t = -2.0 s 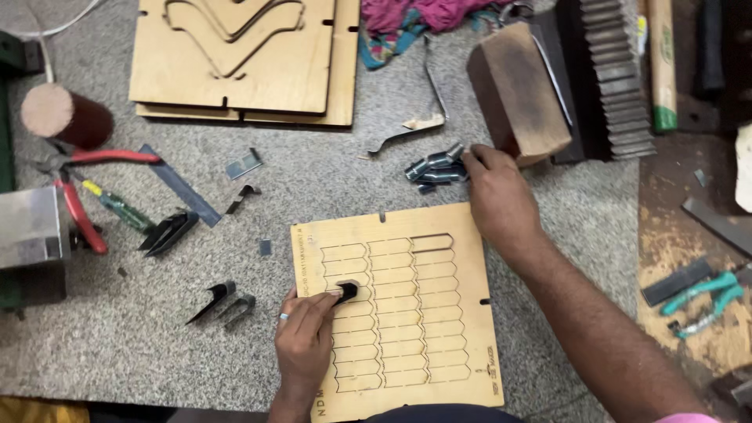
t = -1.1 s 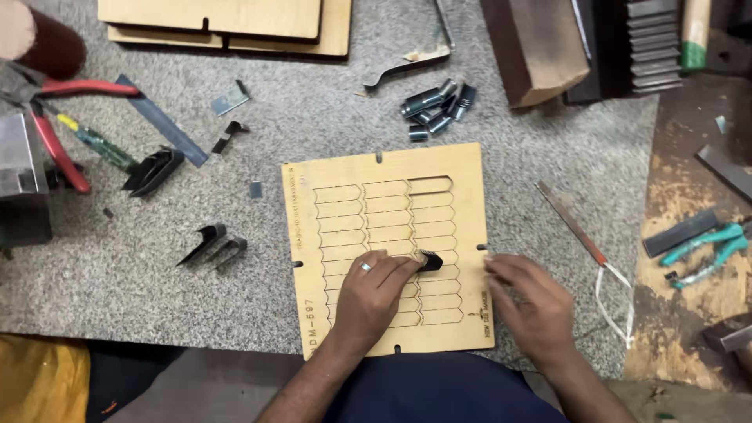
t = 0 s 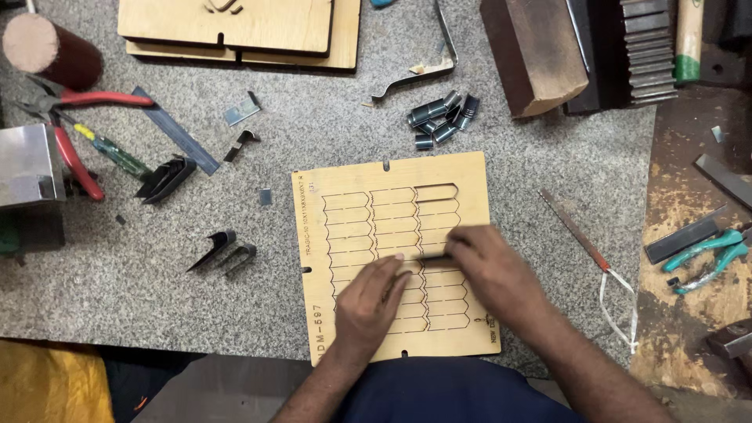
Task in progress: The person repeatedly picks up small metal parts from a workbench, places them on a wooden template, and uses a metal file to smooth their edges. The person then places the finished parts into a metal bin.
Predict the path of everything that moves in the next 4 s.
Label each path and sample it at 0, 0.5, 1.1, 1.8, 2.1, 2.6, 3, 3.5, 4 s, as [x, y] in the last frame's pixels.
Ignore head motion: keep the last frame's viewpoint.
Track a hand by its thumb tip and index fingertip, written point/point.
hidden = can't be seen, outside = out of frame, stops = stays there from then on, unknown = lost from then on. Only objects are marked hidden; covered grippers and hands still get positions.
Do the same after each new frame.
wooden template board marked NDM-597: [396, 258] [396, 258] [396, 258] [396, 258] [396, 258] [396, 258] [396, 258] [396, 258] [414, 258]
long black U-shaped metal piece: [432, 256] [465, 226] [466, 214] stops
short dark U-shaped metal piece: [237, 257] [237, 257] [237, 257] [185, 240] [189, 238] [196, 247] stops
hooked blue steel strip: hidden hidden hidden hidden hidden hidden hidden [216, 272] [339, 258]
left hand: [408, 274]/[400, 258] [217, 282]/[201, 272] [233, 280]/[208, 271] [179, 256]/[173, 252] [178, 262]/[169, 255] [217, 260]/[204, 252] [224, 263]/[215, 259] [205, 287]/[193, 282] [330, 276]/[324, 269]
right hand: [459, 261]/[451, 244] [480, 231]/[472, 215] [490, 256]/[491, 227] [481, 249]/[481, 226] [483, 250]/[485, 228] [473, 272]/[471, 251] [441, 313]/[434, 291] [475, 272]/[494, 228] [503, 276]/[514, 244]

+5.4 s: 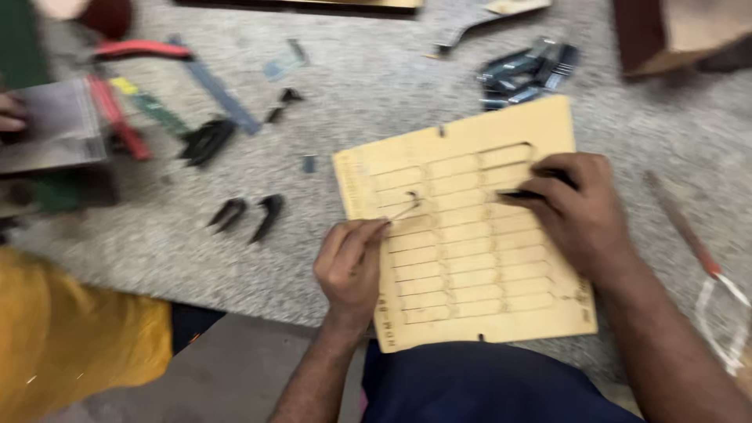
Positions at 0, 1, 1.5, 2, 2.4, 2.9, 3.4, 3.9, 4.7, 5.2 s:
red-handled metal file with white loop: [698, 249] [698, 249] [698, 249] [698, 249] [695, 234] [699, 230] [605, 263] [503, 283] [464, 231] [460, 226]
hooked blue steel strip: [403, 209] [276, 219] [363, 203] [470, 184] [469, 183] [469, 184] [468, 191] [464, 192] stops
left hand: [380, 229]/[379, 222] [271, 229]/[261, 229] [349, 243]/[352, 232] [434, 201]/[448, 185] [431, 199]/[447, 181] [440, 201]/[446, 188] [444, 210]/[451, 194] [441, 214]/[447, 196] stops
right hand: [527, 201]/[528, 185] [524, 204]/[529, 185] [524, 205]/[530, 181] [640, 227]/[687, 205] [699, 236]/[723, 227] [715, 238]/[729, 234] [624, 305]/[618, 277] [510, 318]/[504, 263] [471, 292]/[472, 236] [464, 282]/[470, 228]

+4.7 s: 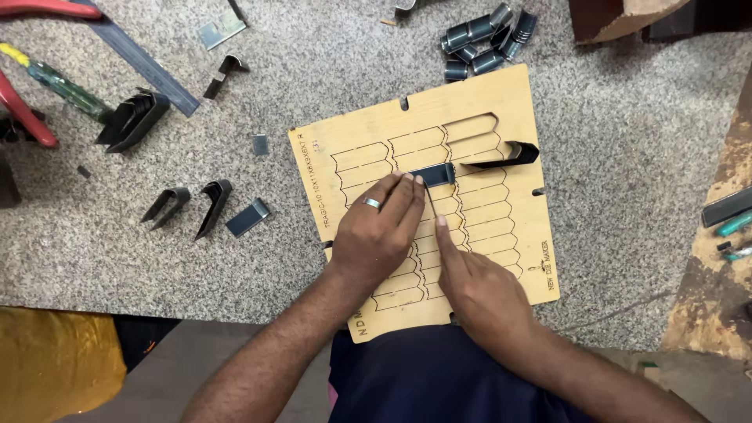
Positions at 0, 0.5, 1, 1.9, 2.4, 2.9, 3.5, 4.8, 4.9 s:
red-handled metal file with white loop: [435, 215] [431, 211] [433, 203] [434, 208] [618, 219] [616, 211] [619, 200] [629, 207] [627, 207]
hooked blue steel strip: [434, 175] [433, 175] [438, 175] [436, 174] [435, 177] [428, 161] [272, 238] [291, 250] [291, 250]
hooked blue steel strip: [247, 217] [247, 217] [247, 217] [247, 217] [247, 217] [247, 217] [247, 217] [405, 222] [404, 225]
left hand: [410, 198]/[414, 180] [409, 198]/[414, 178] [411, 204]/[419, 182] [410, 197]/[418, 179] [404, 203]/[413, 181] [406, 191]/[410, 182] [260, 246]/[253, 238] [390, 227]/[390, 198] [403, 246]/[391, 217]
right hand: [446, 275]/[444, 220] [438, 266]/[441, 212] [443, 264]/[441, 209] [441, 262]/[439, 207] [605, 244]/[620, 199] [615, 221]/[632, 188] [618, 209]/[638, 179] [612, 223]/[637, 186] [611, 225]/[637, 187]

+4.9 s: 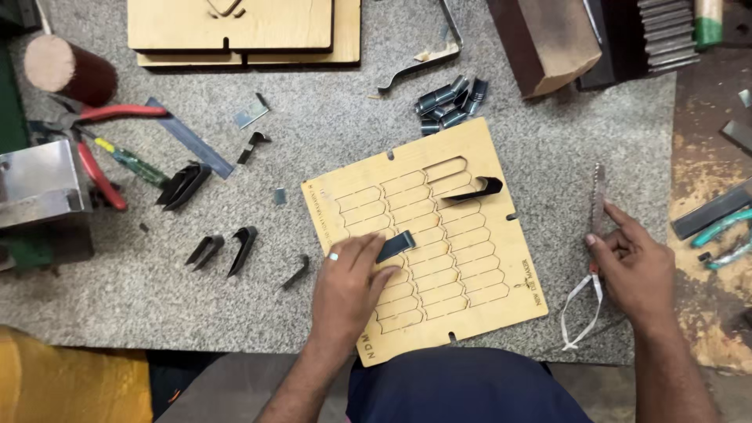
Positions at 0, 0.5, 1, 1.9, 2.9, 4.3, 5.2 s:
red-handled metal file with white loop: [596, 223] [598, 225] [600, 228] [548, 237] [449, 246] [422, 231] [420, 234]
hooked blue steel strip: [395, 246] [399, 237] [405, 218] [420, 194] [422, 202] stops
left hand: [391, 261]/[380, 235] [381, 262]/[386, 242] [383, 239]/[389, 223] [393, 226]/[407, 197] [399, 221]/[405, 202] [397, 222]/[402, 205] [397, 222]/[402, 208]
right hand: [590, 242]/[608, 206] [593, 238]/[611, 204] [595, 239]/[612, 208] [546, 261]/[559, 216] [453, 281]/[448, 233] [434, 276]/[428, 235] [433, 276]/[426, 238]

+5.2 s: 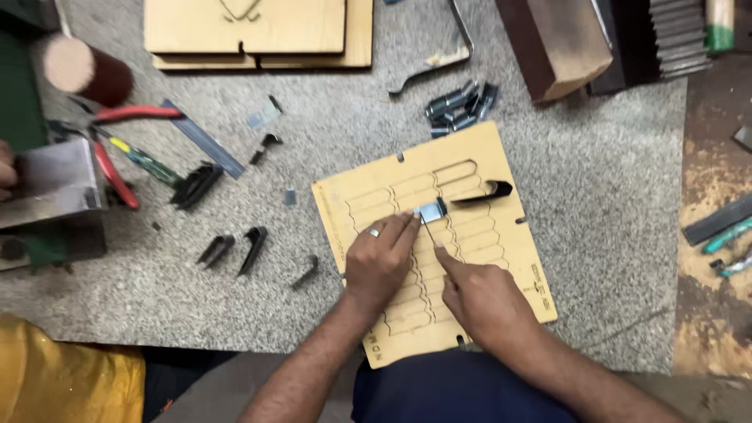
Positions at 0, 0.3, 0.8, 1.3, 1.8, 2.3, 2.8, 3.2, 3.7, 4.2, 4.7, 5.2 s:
red-handled metal file with white loop: [431, 239] [438, 246] [635, 233] [615, 228] [605, 239] [613, 231] [620, 225] [608, 225] [624, 220] [631, 217] [633, 229] [543, 258]
hooked blue steel strip: [431, 211] [432, 208] [365, 232] [302, 255] hidden hidden hidden hidden hidden hidden hidden hidden
hooked blue steel strip: hidden hidden hidden hidden hidden hidden [256, 223] [275, 218] [351, 212] [432, 206] [434, 207] [431, 212]
left hand: [409, 226]/[414, 213] [405, 229]/[414, 211] [312, 260]/[314, 251] [298, 269]/[293, 264] [331, 127]/[328, 110] [247, 229]/[226, 225] [258, 238]/[249, 237] [265, 236]/[257, 233] [284, 250]/[288, 244] [404, 228]/[416, 209] [408, 228]/[418, 210] [409, 236]/[418, 218]
right hand: [445, 280]/[437, 243] [453, 287]/[444, 247] [629, 261]/[637, 229] [627, 239]/[645, 216] [621, 237]/[635, 228] unknown

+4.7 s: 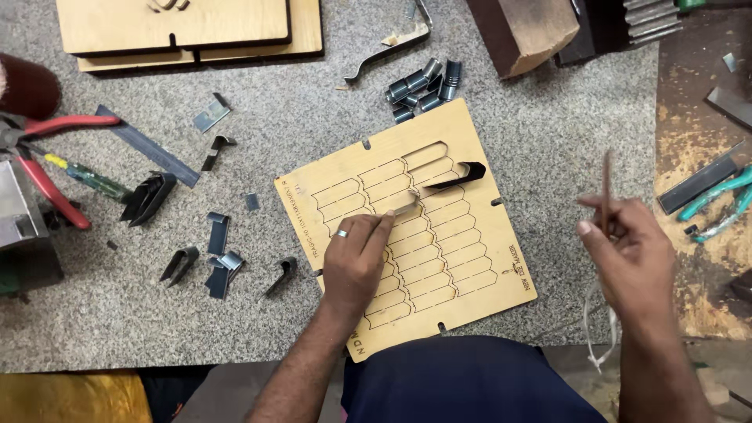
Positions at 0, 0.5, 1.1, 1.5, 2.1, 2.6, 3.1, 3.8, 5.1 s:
red-handled metal file with white loop: [605, 214] [518, 253] [404, 229] [400, 225] [401, 232] [404, 246] [604, 251] [585, 245] [556, 253]
hooked blue steel strip: [404, 207] [401, 213] [400, 214] [401, 213] [399, 215] [399, 217] [344, 239] [276, 265] [275, 266]
left hand: [379, 231]/[387, 212] [380, 239]/[388, 219] [385, 241]/[391, 221] [384, 240]/[390, 221] [382, 238]/[388, 220] [381, 240]/[387, 221] [289, 292]/[291, 279] [276, 281]/[256, 270] [285, 280]/[279, 271]
right hand: [585, 229]/[584, 209] [510, 264]/[519, 225] [417, 271]/[412, 231] [411, 270]/[408, 228] [412, 276]/[409, 234] [423, 292]/[415, 251] [593, 251]/[602, 214] [580, 249]/[587, 215] [554, 265]/[554, 232]

